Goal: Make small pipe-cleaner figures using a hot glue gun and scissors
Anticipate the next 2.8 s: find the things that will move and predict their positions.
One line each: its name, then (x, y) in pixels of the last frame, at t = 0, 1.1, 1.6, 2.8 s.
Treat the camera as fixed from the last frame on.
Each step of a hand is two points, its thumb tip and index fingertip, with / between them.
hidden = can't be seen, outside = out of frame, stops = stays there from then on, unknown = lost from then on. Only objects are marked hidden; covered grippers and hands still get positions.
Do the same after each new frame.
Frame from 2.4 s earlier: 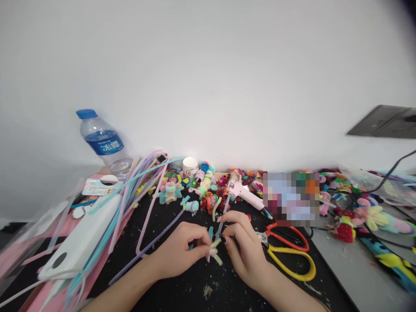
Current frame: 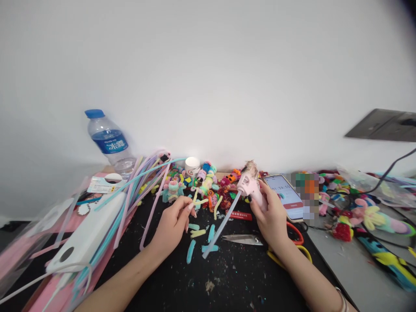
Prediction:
pink hot glue gun: (249, 183) (238, 215) (238, 215) (238, 212)
right hand: (253, 199)/(258, 182) (232, 224)/(234, 226) (231, 223)/(235, 229) (232, 221)/(240, 230)

